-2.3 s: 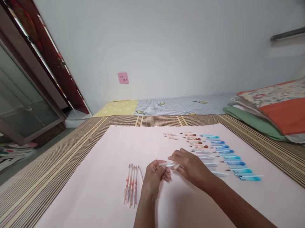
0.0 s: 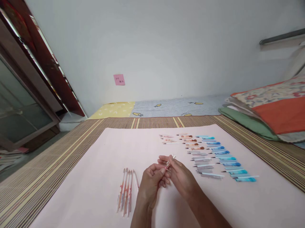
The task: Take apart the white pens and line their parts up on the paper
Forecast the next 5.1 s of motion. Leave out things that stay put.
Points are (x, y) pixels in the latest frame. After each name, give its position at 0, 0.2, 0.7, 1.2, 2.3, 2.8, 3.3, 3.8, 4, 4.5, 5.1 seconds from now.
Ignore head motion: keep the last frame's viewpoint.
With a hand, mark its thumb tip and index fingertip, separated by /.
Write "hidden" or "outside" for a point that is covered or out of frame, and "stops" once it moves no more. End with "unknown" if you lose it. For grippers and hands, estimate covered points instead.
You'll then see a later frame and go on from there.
white pen barrel with orange pattern: (170, 162) (167, 163) (165, 161) (168, 160) (166, 158) (167, 158) (167, 159) (165, 159) (165, 159) (164, 159) (172, 150)
left hand: (168, 168)/(167, 170) (164, 167)/(161, 164) (159, 162)/(161, 166) (162, 164)/(162, 165) (159, 162)/(160, 164) (159, 163)/(159, 163) (160, 163)/(159, 162) (159, 163)/(156, 161) (159, 163)/(156, 161) (159, 163)/(156, 161) (143, 158)/(145, 158)
right hand: (171, 154)/(161, 158) (172, 154)/(166, 155) (173, 156)/(172, 155) (176, 154)/(176, 152) (178, 153)/(175, 151) (179, 154)/(175, 152) (179, 155)/(176, 153) (178, 157)/(176, 157) (178, 157)/(175, 157) (176, 158)/(172, 157) (179, 149)/(177, 149)

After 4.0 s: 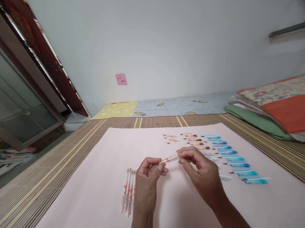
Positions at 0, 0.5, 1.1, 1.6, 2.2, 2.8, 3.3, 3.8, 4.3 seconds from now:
white pen barrel with orange pattern: (169, 160) (168, 159) (176, 149) (175, 145) stops
white pen with pink patterned barrel: (140, 185) (140, 185) (140, 185) (140, 185) (140, 185) (148, 188) (177, 173) (198, 163) (194, 164)
left hand: (163, 164)/(160, 161) (163, 163)/(160, 161) (147, 158)/(148, 158) (137, 158)/(139, 157) (109, 165)/(110, 162) (118, 164)/(118, 162) (168, 177)/(166, 173) (168, 169)/(169, 171) (161, 161)/(169, 173)
right hand: (183, 158)/(180, 158) (181, 159)/(177, 157) (183, 149)/(181, 149) (181, 147)/(178, 147) (167, 159)/(166, 161) (168, 188)/(165, 189) (181, 160)/(182, 168) (179, 159)/(173, 161) (177, 162)/(174, 162)

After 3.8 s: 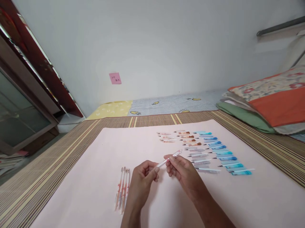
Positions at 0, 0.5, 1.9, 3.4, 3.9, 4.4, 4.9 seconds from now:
white pen with pink patterned barrel: (169, 159) (169, 160) (171, 157) (184, 154) (191, 152) (197, 150) (195, 150)
white pen refill: hidden hidden hidden (165, 159) (170, 156) (176, 154) (175, 155)
left hand: (160, 166)/(160, 168) (152, 159)/(160, 169) (160, 163)/(157, 162) stops
right hand: (169, 156)/(165, 158) (168, 159)/(165, 159) (169, 156)/(167, 157) (173, 152)/(174, 155) (181, 149)/(181, 153) (187, 147)/(186, 147) (186, 147)/(184, 148)

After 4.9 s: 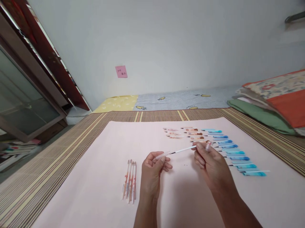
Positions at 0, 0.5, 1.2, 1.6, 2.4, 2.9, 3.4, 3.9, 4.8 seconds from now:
white pen with pink patterned barrel: (208, 146) (202, 149) (194, 151) (174, 169) hidden hidden hidden hidden (177, 149)
white pen refill: (183, 150) (178, 153) (172, 155) (168, 162) (173, 149) (175, 142) stops
left hand: (166, 156)/(163, 154) (169, 158)/(166, 154) (166, 155)/(167, 154) (169, 159)/(170, 159) (159, 153)/(158, 152) (156, 151)/(157, 152) (156, 152)/(158, 153) (156, 151)/(157, 152) (152, 151)/(155, 152)
right hand: (196, 143)/(194, 144) (190, 145)/(188, 147) (182, 148)/(181, 151) (177, 165)/(167, 159) (178, 148)/(174, 150) (179, 142)/(178, 143) (177, 140)/(177, 141) (178, 135)/(180, 143) (182, 145)/(180, 146)

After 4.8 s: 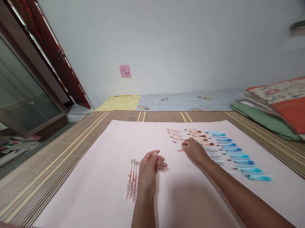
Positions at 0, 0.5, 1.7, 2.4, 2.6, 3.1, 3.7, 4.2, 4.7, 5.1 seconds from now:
white pen with pink patterned barrel: (181, 150) (180, 145) (184, 144) stops
white pen with red patterned barrel: (138, 181) hidden (137, 178) (170, 165) (174, 159) (183, 157) (184, 155) stops
left hand: (158, 151)/(159, 152) (144, 149)/(146, 149) (116, 155)/(116, 152) (147, 152)/(149, 151) (167, 161)/(167, 158) (174, 160)/(174, 158) (175, 158)/(173, 156) (171, 155)/(171, 162) (164, 151)/(170, 163) (166, 152)/(170, 165)
right hand: (185, 146)/(183, 147) (184, 145)/(182, 147) (134, 207)/(133, 195) (181, 160)/(180, 163) (186, 155)/(186, 158) (179, 154)/(178, 160) (182, 152)/(178, 155) stops

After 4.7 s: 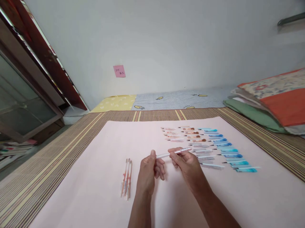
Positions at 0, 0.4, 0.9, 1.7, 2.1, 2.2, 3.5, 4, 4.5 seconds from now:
white pen with red patterned barrel: (174, 153) (175, 153) (191, 148) (199, 153) (208, 150) (210, 150) hidden hidden hidden
white pen refill: hidden hidden (168, 152) (169, 151) (176, 147) (180, 146) (166, 158) (173, 144) (174, 144)
left hand: (155, 150)/(162, 160) (157, 151)/(162, 162) (160, 154)/(160, 157) (162, 155)/(160, 152) (158, 154)/(158, 150) (156, 153)/(156, 149) (167, 158)/(167, 156) (154, 151)/(156, 152) (154, 151)/(155, 152)
right hand: (171, 151)/(169, 152) (171, 152)/(168, 152) (178, 148)/(177, 148) (178, 146)/(178, 150) (191, 141)/(188, 142) (193, 140)/(190, 142) (169, 157)/(169, 158) (176, 142)/(176, 143) (175, 142)/(177, 145)

